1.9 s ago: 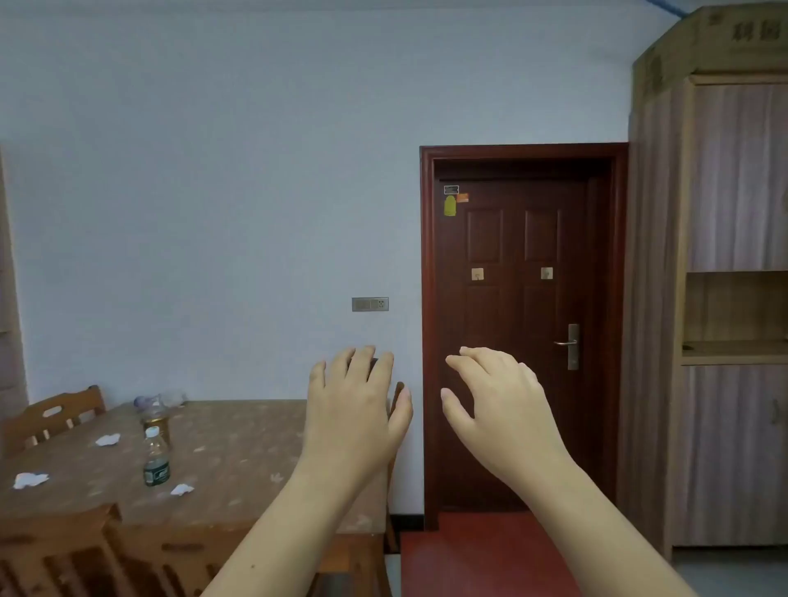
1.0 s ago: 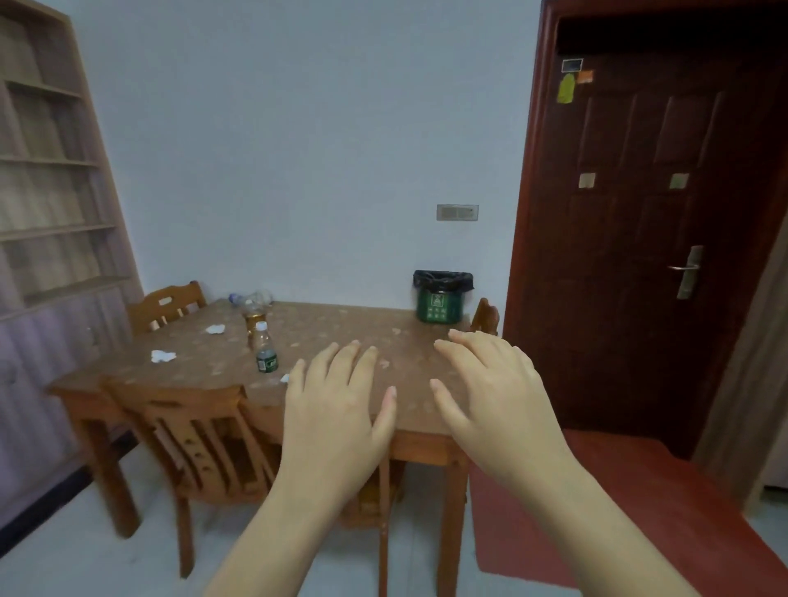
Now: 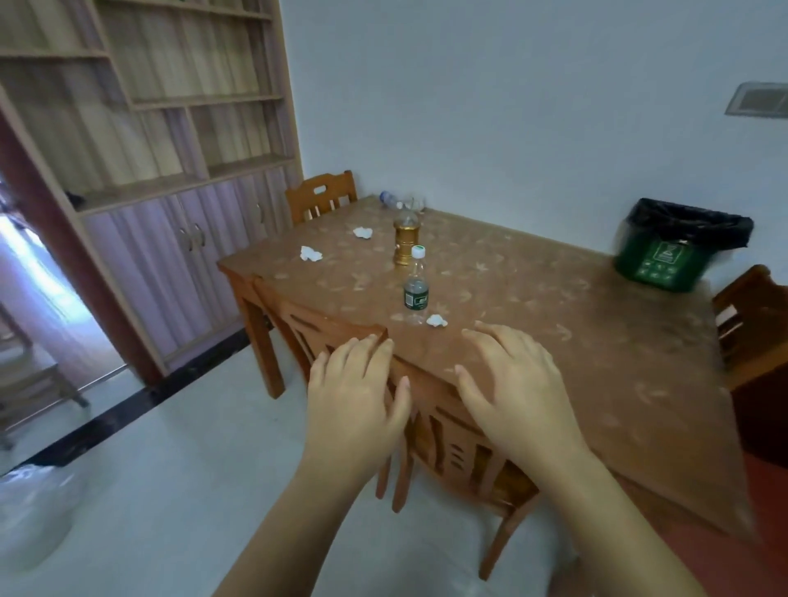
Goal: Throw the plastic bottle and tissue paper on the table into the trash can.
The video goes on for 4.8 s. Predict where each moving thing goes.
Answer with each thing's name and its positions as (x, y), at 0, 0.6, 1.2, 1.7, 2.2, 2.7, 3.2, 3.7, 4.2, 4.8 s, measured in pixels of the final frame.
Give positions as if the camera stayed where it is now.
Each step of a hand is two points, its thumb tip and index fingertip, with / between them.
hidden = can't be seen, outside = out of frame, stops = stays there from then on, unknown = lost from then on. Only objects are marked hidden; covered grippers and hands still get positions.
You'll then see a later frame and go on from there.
clear plastic bottle with green label: (416, 286) (416, 286) (416, 286) (419, 281) (419, 283) (419, 281) (417, 282) (414, 278) (461, 298) (709, 393)
small crumpled white tissue: (436, 321) (436, 321) (436, 321) (436, 321) (435, 320) (442, 333) (454, 305) (457, 280) (511, 316) outside
left hand: (404, 376)/(389, 338) (370, 303)/(366, 287) (417, 265)/(402, 249) (427, 262)/(421, 250) (427, 262)/(422, 254) (428, 258)/(421, 254) (425, 258)/(418, 249) (424, 249)/(421, 231) (467, 263)/(474, 246) (751, 406)/(769, 366)
right hand: (460, 366)/(464, 329) (406, 302)/(417, 284) (441, 290)/(447, 282) (440, 312)/(445, 305) (429, 318)/(432, 311) (438, 331)/(440, 327) (446, 304)/(449, 298) (448, 278)/(452, 267) (500, 308)/(506, 296) outside

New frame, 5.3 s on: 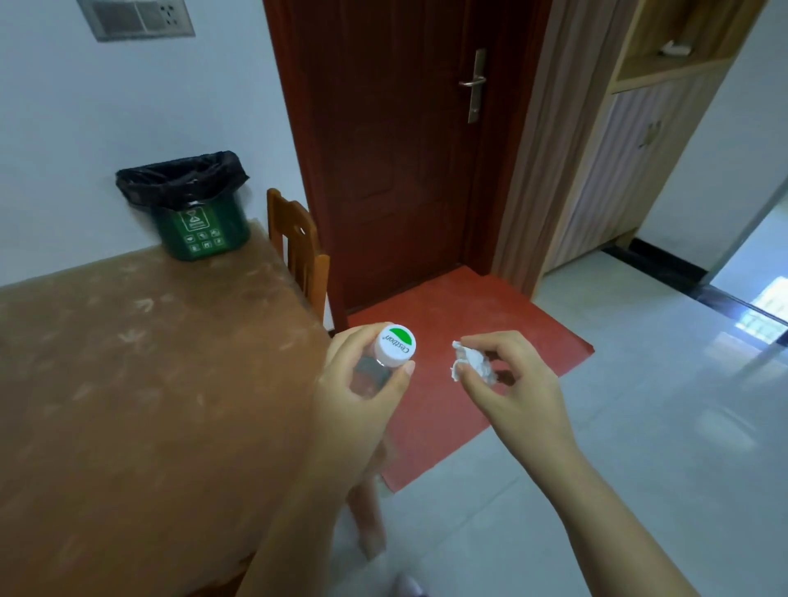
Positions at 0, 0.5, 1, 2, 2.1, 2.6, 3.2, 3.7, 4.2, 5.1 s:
clear plastic bottle with green label: (379, 363) (389, 244) (423, 167) (245, 111) (220, 117) (185, 125) (214, 152) hidden hidden (223, 153)
small crumpled white tissue: (473, 363) (444, 232) (443, 161) (284, 118) (272, 117) (239, 120) (240, 138) (208, 149) hidden hidden
left hand: (409, 364)/(394, 330) (404, 231)/(392, 215) (423, 156)/(407, 150) (255, 118)/(243, 104) (244, 121)/(231, 110) (218, 133)/(211, 125) (224, 160)/(205, 151) (195, 174)/(176, 172) (196, 169)/(176, 167) (277, 172)/(260, 167)
right hand: (456, 366)/(453, 346) (435, 238)/(433, 225) (434, 170)/(433, 157) (277, 127)/(273, 116) (267, 127)/(262, 114) (235, 128)/(230, 118) (236, 145)/(230, 136) (203, 153)/(197, 149) (204, 159)/(195, 153) (289, 166)/(280, 155)

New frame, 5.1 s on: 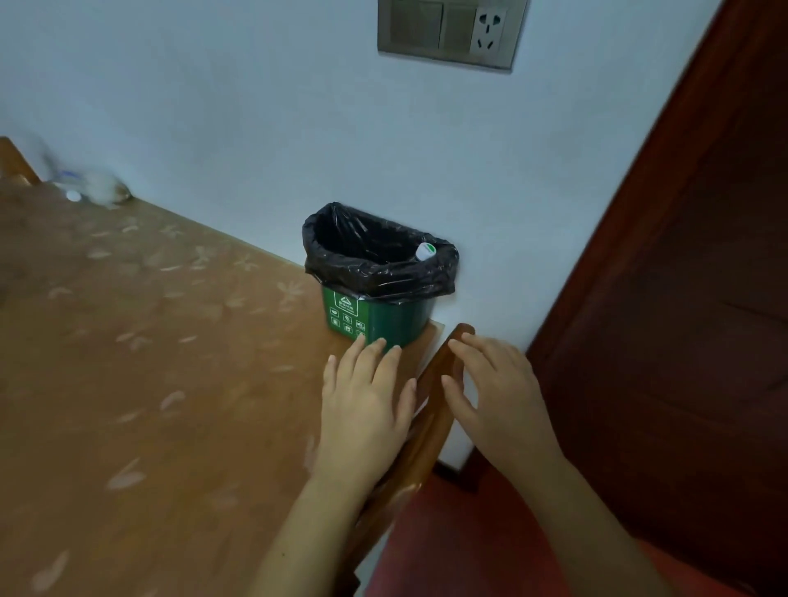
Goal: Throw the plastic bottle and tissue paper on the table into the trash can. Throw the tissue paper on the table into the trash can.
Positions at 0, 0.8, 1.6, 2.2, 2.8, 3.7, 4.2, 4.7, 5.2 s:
left hand: (409, 378)/(396, 345) outside unknown
right hand: (447, 379)/(454, 346) outside unknown

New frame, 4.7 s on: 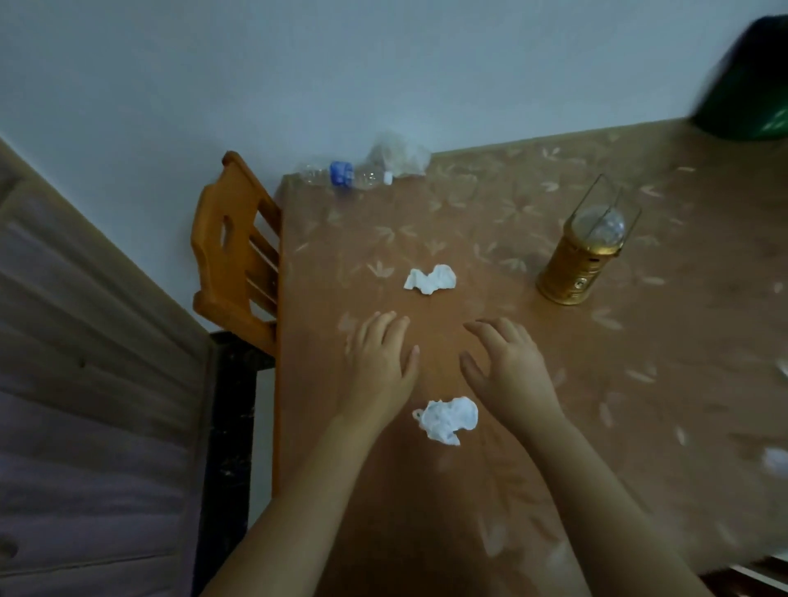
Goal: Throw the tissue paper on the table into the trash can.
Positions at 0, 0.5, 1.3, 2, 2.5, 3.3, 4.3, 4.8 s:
crumpled white tissue: (430, 279) (430, 279) (418, 316) (386, 391) (378, 404) (383, 411) outside outside
crumpled white tissue: (447, 418) (447, 418) (447, 418) (435, 429) (428, 431) (454, 424) outside hidden
left hand: (411, 342)/(403, 313) (427, 295)/(423, 275) (411, 329)/(414, 320) (381, 403)/(381, 394) (375, 417)/(376, 406) (383, 431)/(384, 413) outside outside
right hand: (466, 354)/(469, 323) (470, 318)/(476, 300) (457, 359)/(462, 339) (429, 438)/(436, 418) (427, 440)/(433, 434) (448, 439)/(455, 431) outside unknown

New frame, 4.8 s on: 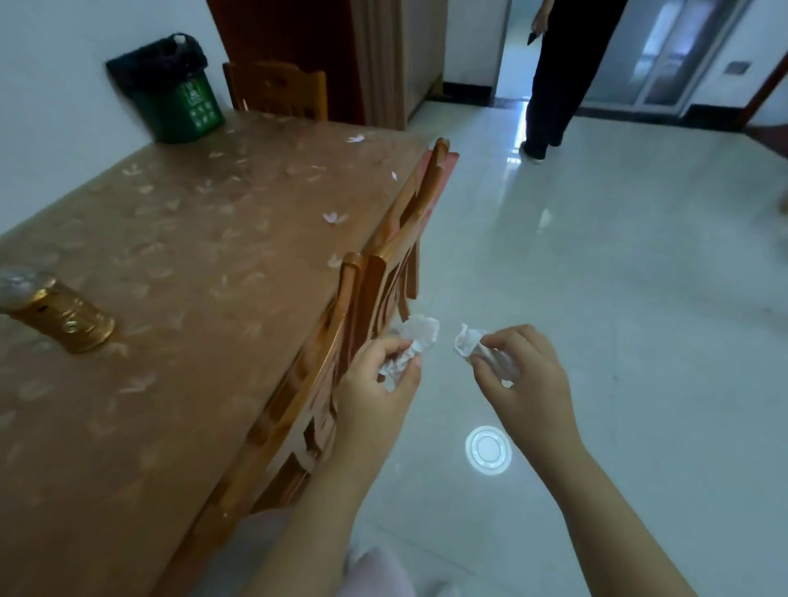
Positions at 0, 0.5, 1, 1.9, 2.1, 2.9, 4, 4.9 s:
crumpled white tissue: (412, 342) (501, 196) (530, 116) (462, 24) (438, 21) (369, 0) (210, 12) (157, 18)
crumpled white tissue: (479, 350) (543, 208) (562, 125) (477, 24) (454, 22) (374, 3) (217, 15) (185, 44)
left hand: (417, 358)/(415, 345) (502, 207)/(501, 196) (529, 129)/(533, 114) (463, 35)/(465, 22) (440, 31)/(440, 20) (372, 7)/outside (216, 19)/(213, 9) (164, 22)/(159, 18)
right hand: (474, 358)/(480, 352) (540, 209)/(543, 203) (560, 121)/(563, 116) (478, 21)/(479, 17) (455, 19)/(456, 15) (377, 3)/outside (221, 14)/(217, 9) (169, 34)/(161, 31)

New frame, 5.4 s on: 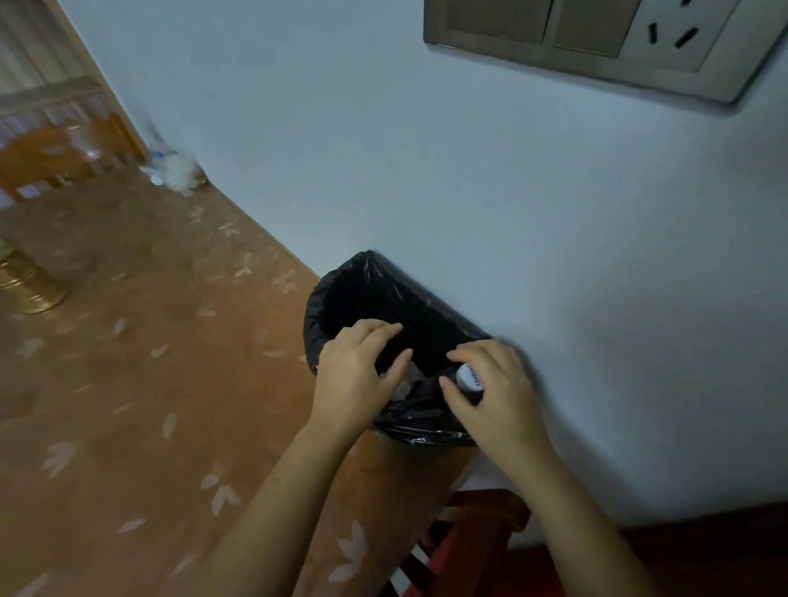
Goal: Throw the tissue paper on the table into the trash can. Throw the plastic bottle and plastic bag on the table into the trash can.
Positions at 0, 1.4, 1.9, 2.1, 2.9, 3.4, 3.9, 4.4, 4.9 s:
left hand: (407, 349)/(400, 325) outside unknown
right hand: (443, 378)/(448, 356) outside unknown

